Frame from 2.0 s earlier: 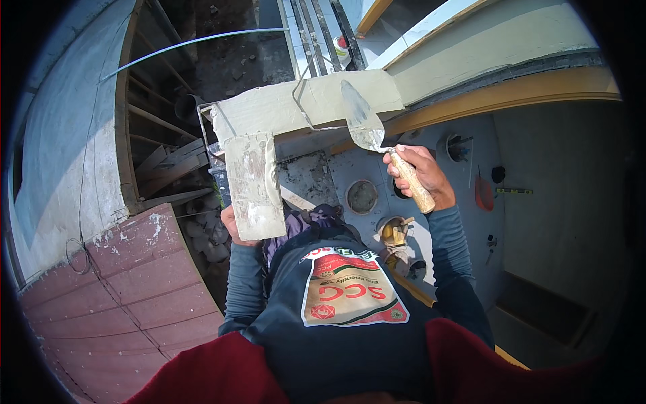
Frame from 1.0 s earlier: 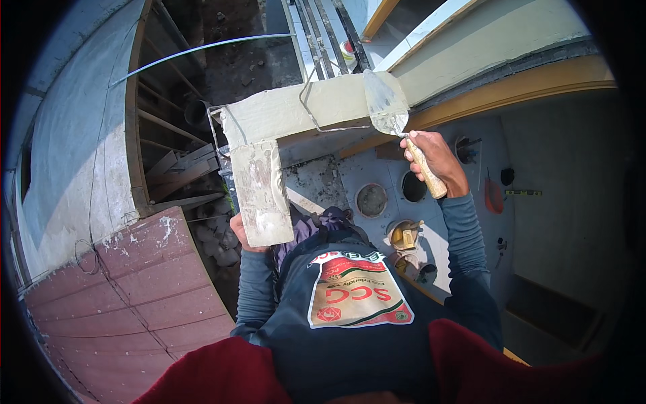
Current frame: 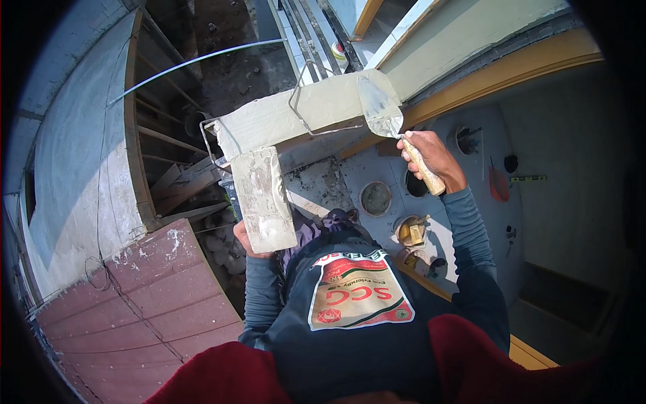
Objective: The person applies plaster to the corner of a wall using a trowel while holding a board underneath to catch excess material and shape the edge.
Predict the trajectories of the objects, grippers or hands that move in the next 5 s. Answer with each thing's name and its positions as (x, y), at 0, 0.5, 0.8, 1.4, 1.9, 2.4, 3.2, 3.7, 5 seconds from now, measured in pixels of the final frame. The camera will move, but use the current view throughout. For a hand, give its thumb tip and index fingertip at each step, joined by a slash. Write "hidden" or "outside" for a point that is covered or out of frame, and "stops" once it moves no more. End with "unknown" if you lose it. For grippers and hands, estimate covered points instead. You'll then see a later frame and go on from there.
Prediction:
pointed steel trowel with wooden handle: (394, 131) (388, 125) (379, 141) (363, 148) (393, 123) (413, 130) (423, 119) (443, 141) (427, 116)
rectangular plaster-covered float board: (263, 199) (261, 200) (262, 198) (265, 197) (264, 199) (267, 194) (273, 194) (317, 147) (320, 152)
left hand: (243, 221)/(260, 194) (235, 220)/(255, 191) (236, 217)/(254, 191) (241, 216)/(258, 190) (247, 215)/(263, 193) (246, 214)/(259, 191) (254, 210)/(265, 187) (292, 161)/(313, 145) (298, 164)/(313, 142)
right hand: (405, 131)/(401, 147) (394, 123)/(387, 137) (396, 140)/(389, 158) (393, 138)/(383, 156) (407, 119)/(398, 133) (403, 154)/(402, 155) (412, 134)/(415, 142) (430, 176)/(438, 161) (413, 130)/(416, 135)

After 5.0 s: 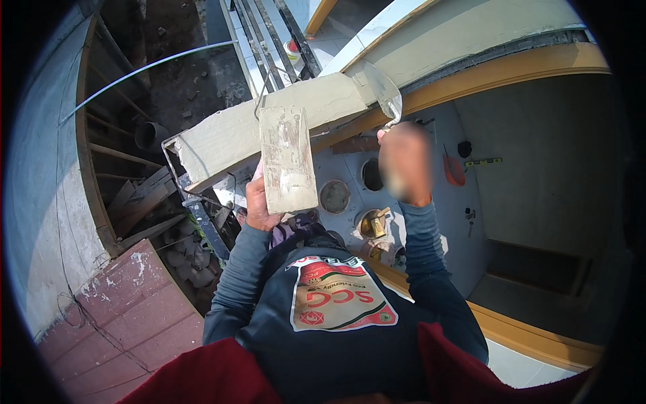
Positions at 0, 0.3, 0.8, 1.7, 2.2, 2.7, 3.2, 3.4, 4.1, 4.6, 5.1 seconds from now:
pointed steel trowel with wooden handle: (394, 118) (387, 122) (409, 113) (398, 118) (385, 134) (385, 129) (390, 131) (380, 123) (386, 126) (387, 118) (387, 130)
right hand: (381, 133)/(382, 137) (377, 140)/(379, 145) (391, 132)/(390, 136) (382, 137)/(384, 140) (371, 152)/(373, 155) (374, 146)/(373, 148) (376, 151)/(379, 154) (370, 140)/(372, 144) (401, 148)/(402, 130) (410, 135)/(406, 117) (380, 154)/(380, 152)

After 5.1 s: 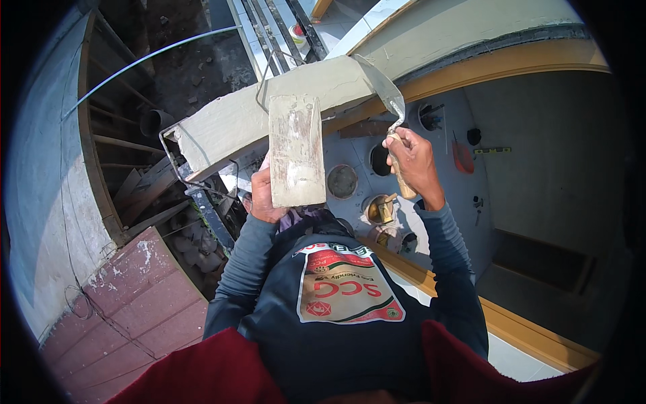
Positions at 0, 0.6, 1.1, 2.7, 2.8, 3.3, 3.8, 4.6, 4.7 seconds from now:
pointed steel trowel with wooden handle: (398, 116) (404, 107) (405, 102) (459, 156) (462, 157) (460, 158) (461, 159) (450, 157) (449, 157)
rectangular plaster-covered float board: (297, 150) (288, 153) (291, 155) (366, 79) (369, 79) (368, 77) (377, 72) (369, 78) (368, 78)
left hand: (269, 166)/(287, 141) (268, 172)/(278, 142) (269, 172)/(281, 142) (365, 84)/(353, 72) (369, 82)/(356, 71) (368, 79)/(356, 67) (378, 76)/(366, 63) (368, 82)/(358, 68) (369, 82)/(358, 68)
right hand: (390, 141)/(390, 138) (393, 127)/(390, 132) (398, 112)/(394, 116) (446, 180)/(445, 163) (449, 183)/(448, 167) (448, 184)/(447, 168) (450, 187)/(449, 171) (438, 186)/(438, 170) (438, 186)/(438, 170)

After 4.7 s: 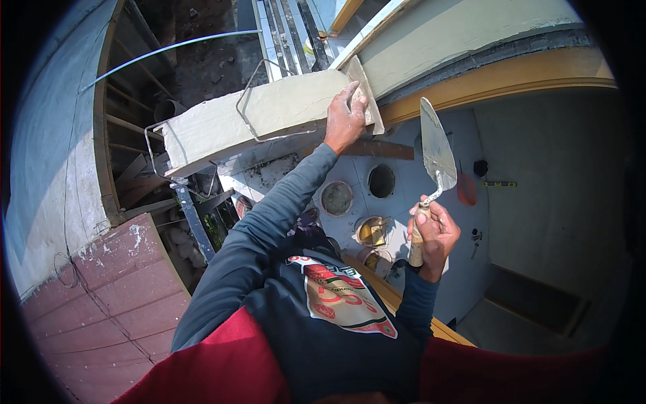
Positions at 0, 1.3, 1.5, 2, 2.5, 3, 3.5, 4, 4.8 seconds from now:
pointed steel trowel with wooden handle: (437, 184) (364, 194) (402, 171) (397, 103) (397, 98) (414, 91) (478, 90) (402, 158) (383, 122)
rectangular plaster-covered float board: (364, 94) (287, 119) (287, 108) (288, 142) (288, 147) (295, 142) (302, 138) (331, 100) (317, 117)
left hand: (363, 98)/(356, 83) (261, 121)/(293, 109) (258, 112)/(288, 98) (259, 148)/(283, 131) (255, 155)/(282, 138) unknown
right hand: (420, 214)/(424, 197) (401, 202)/(375, 210) (401, 204)/(399, 188) (431, 125)/(417, 99) (434, 116)/(418, 91) (451, 109)/(436, 86) (501, 125)/(493, 92) (401, 199)/(409, 174) (372, 141)/(368, 144)

